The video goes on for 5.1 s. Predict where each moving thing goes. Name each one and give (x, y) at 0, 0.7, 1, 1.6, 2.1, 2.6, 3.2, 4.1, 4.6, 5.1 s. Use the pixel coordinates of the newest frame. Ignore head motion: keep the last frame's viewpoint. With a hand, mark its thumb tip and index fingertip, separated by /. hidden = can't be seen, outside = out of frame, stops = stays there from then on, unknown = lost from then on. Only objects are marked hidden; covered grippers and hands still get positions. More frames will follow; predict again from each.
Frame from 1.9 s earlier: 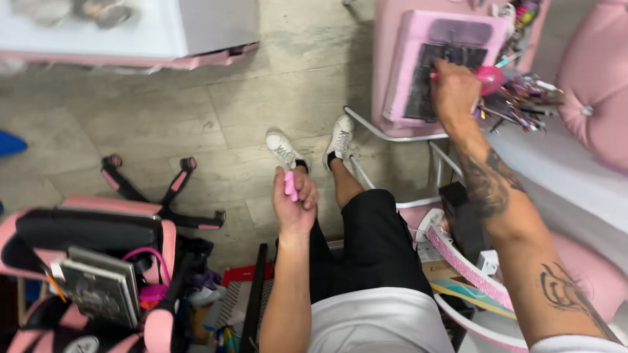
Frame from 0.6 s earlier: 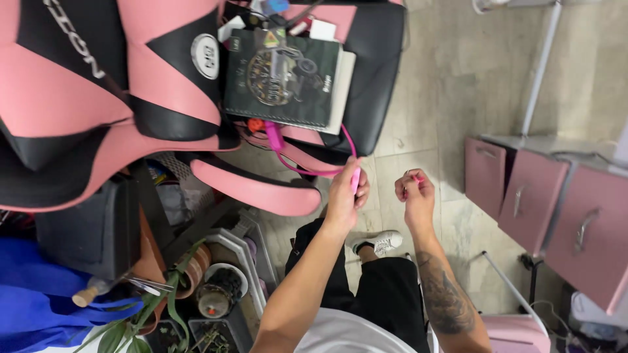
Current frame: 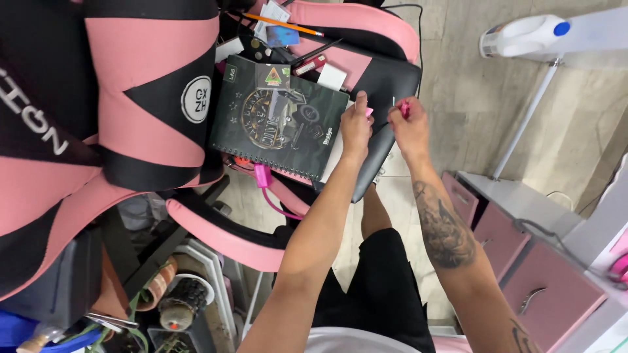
small pink plastic holder: (368, 113) (384, 133) (395, 176) outside outside outside outside outside outside outside
hot pink and metal trinket: (404, 108) (413, 155) (412, 207) outside outside outside outside outside outside outside
left hand: (363, 92)/(369, 113) (373, 113)/(398, 129) (386, 152)/(401, 178) outside outside outside outside outside outside outside
right hand: (393, 112)/(393, 109) (402, 146)/(403, 145) (402, 202)/(409, 203) outside outside outside outside outside outside outside

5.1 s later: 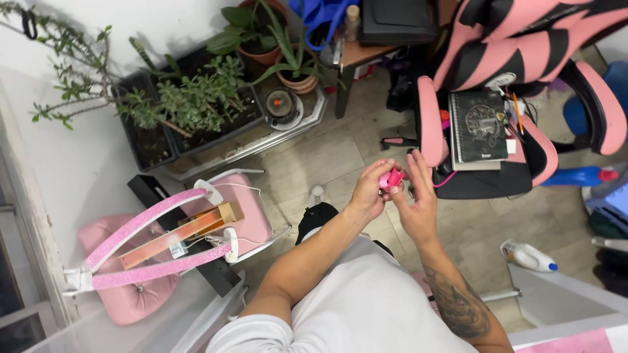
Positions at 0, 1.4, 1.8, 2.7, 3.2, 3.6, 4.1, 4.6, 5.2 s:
small pink plastic holder: (386, 181) outside outside outside outside (386, 2) outside outside outside
hot pink and metal trinket: (395, 177) (351, 3) outside outside outside outside outside outside outside
left hand: (396, 159)/(398, 165) outside outside outside outside outside outside outside (395, 3)/(378, 1)
right hand: (391, 187)/(408, 156) outside outside outside outside outside outside outside outside

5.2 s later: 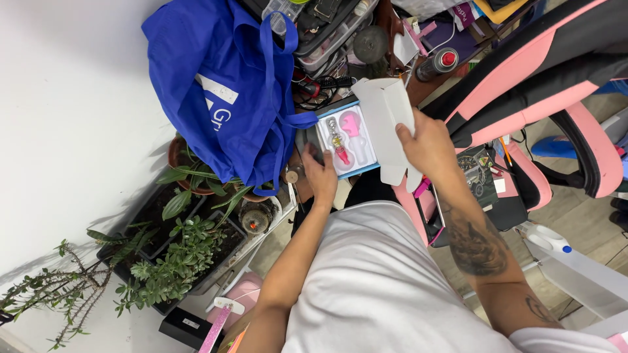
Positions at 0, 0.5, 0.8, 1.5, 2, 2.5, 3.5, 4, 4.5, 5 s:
small pink plastic holder: (350, 124) (368, 186) (423, 263) outside outside outside (562, 335) (533, 306) (534, 297) (554, 322)
hot pink and metal trinket: (339, 148) (345, 204) (389, 270) outside outside outside (576, 320) (549, 290) (546, 291) (565, 317)
blue cardboard box with white lid and tray: (347, 140) (355, 207) (411, 287) outside outside outside (570, 329) (544, 300) (546, 294) (568, 320)
small clear plastic piece: hidden hidden hidden hidden hidden hidden outside outside (614, 341) (591, 335)
left hand: (328, 151)/(309, 143) (338, 189)/(331, 178) (393, 254)/(386, 224) outside outside outside outside outside (604, 347)/outside (612, 352)/outside
right hand: (400, 126)/(405, 119) (436, 223)/(440, 221) (496, 333)/(502, 325) outside outside outside (593, 335)/(549, 325) (551, 302)/(525, 296) (546, 283)/(546, 279) (568, 314)/(551, 314)

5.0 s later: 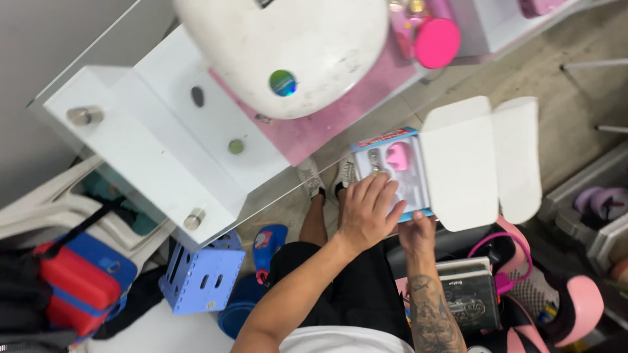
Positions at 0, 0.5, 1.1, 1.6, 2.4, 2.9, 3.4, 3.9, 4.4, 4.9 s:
small pink plastic holder: (397, 155) (406, 149) (403, 153) (403, 158) (403, 161) (393, 170) (392, 164) (403, 169) stops
hot pink and metal trinket: (375, 161) (389, 181) (386, 186) (385, 189) (384, 190) (376, 198) (374, 191) (384, 196) stops
blue cardboard box with white lid and tray: (392, 175) (403, 171) (400, 175) (399, 180) (397, 181) (388, 189) (386, 183) (396, 187) stops
small clear plastic piece: (376, 170) (415, 179) (411, 181) (410, 187) (408, 189) (399, 198) (397, 192) (408, 196) stops
small copper metal ring: (263, 119) hidden hidden hidden hidden hidden (329, 119) (387, 184) stops
left hand: (406, 201)/(396, 182) (246, 93)/(227, 78) (263, 87)/(252, 68) (273, 92)/(269, 72) (297, 124)/(279, 98) (299, 107)/(297, 106) (336, 126)/(333, 117) (334, 143)/(327, 127) (303, 98)/(300, 87) (307, 90)/(302, 81)
right hand: (417, 207)/(419, 185) (417, 207)/(422, 168) (415, 209)/(422, 172) (414, 214)/(420, 177) (420, 211)/(418, 189) (409, 222)/(411, 196) (406, 217)/(413, 194) (416, 220)/(422, 197) stops

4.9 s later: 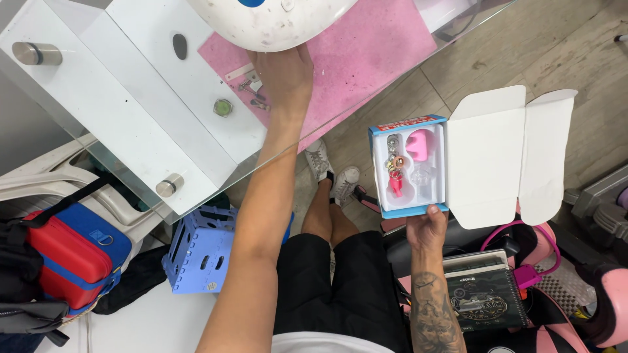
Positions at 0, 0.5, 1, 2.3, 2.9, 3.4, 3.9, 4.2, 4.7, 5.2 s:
small pink plastic holder: (418, 145) (418, 151) (408, 149) (405, 136) (408, 133) (416, 133) (408, 131) stops
hot pink and metal trinket: (394, 176) (395, 184) (387, 181) (384, 170) (384, 135) (394, 176) (388, 174) stops
blue cardboard box with white lid and tray: (409, 167) (409, 173) (401, 171) (397, 159) (400, 154) (406, 155) (400, 154) stops
small clear plastic piece: (422, 177) (421, 184) (413, 181) (409, 168) (416, 163) (421, 164) (414, 162) stops
teal flower-shaped piece: hidden (394, 172) (386, 168) (382, 155) (386, 154) (390, 152) (383, 151) stops
metal key with teal charm: (279, 78) (279, 78) (279, 78) (311, 68) (398, 154) (396, 164) (389, 162) stops
thin metal drill bit: hidden (284, 93) (284, 93) (284, 93) (284, 93) (284, 93) (284, 93) (284, 93) (314, 74) (315, 72)
left hand: (306, 44)/(300, 32) (382, 170)/(387, 159) (264, 82)/(259, 53) (307, 69)/(315, 76) (407, 172)/(381, 146) (279, 96)/(276, 74) (290, 75)/(294, 70) (280, 86)/(290, 89) (299, 85)/(298, 87) (292, 90)/(301, 91)
right hand: (431, 204)/(440, 177) (430, 210)/(438, 185) (420, 208)/(431, 178) (417, 196)/(422, 169) (421, 188)/(424, 196) (426, 191)/(434, 167) (420, 191)/(420, 166) stops

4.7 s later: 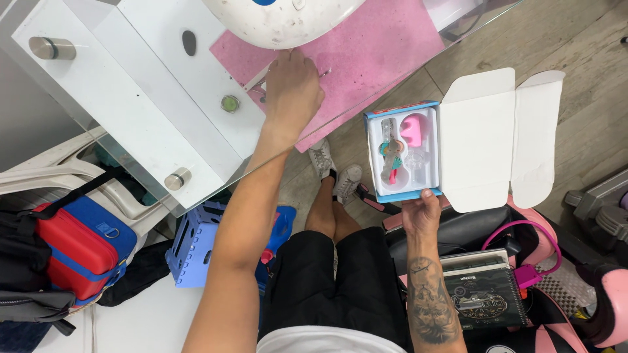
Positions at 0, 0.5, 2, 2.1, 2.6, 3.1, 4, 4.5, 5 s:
hot pink and metal trinket: (392, 172) (390, 172) (392, 167) (392, 166) (392, 168) (390, 166) (392, 170) (392, 174) (389, 127)
slim pale nail file: (258, 77) (258, 77) (258, 77) (258, 77) (258, 77) (258, 77) (283, 74) (282, 61) (393, 157)
left hand: (305, 82)/(305, 84) (299, 87)/(307, 89) (313, 90)/(312, 91) (314, 90)/(311, 93) (327, 104)/(315, 95) (362, 123)/(357, 125) (270, 83)/(273, 78) (277, 74)/(272, 70) (392, 166)/(385, 168)

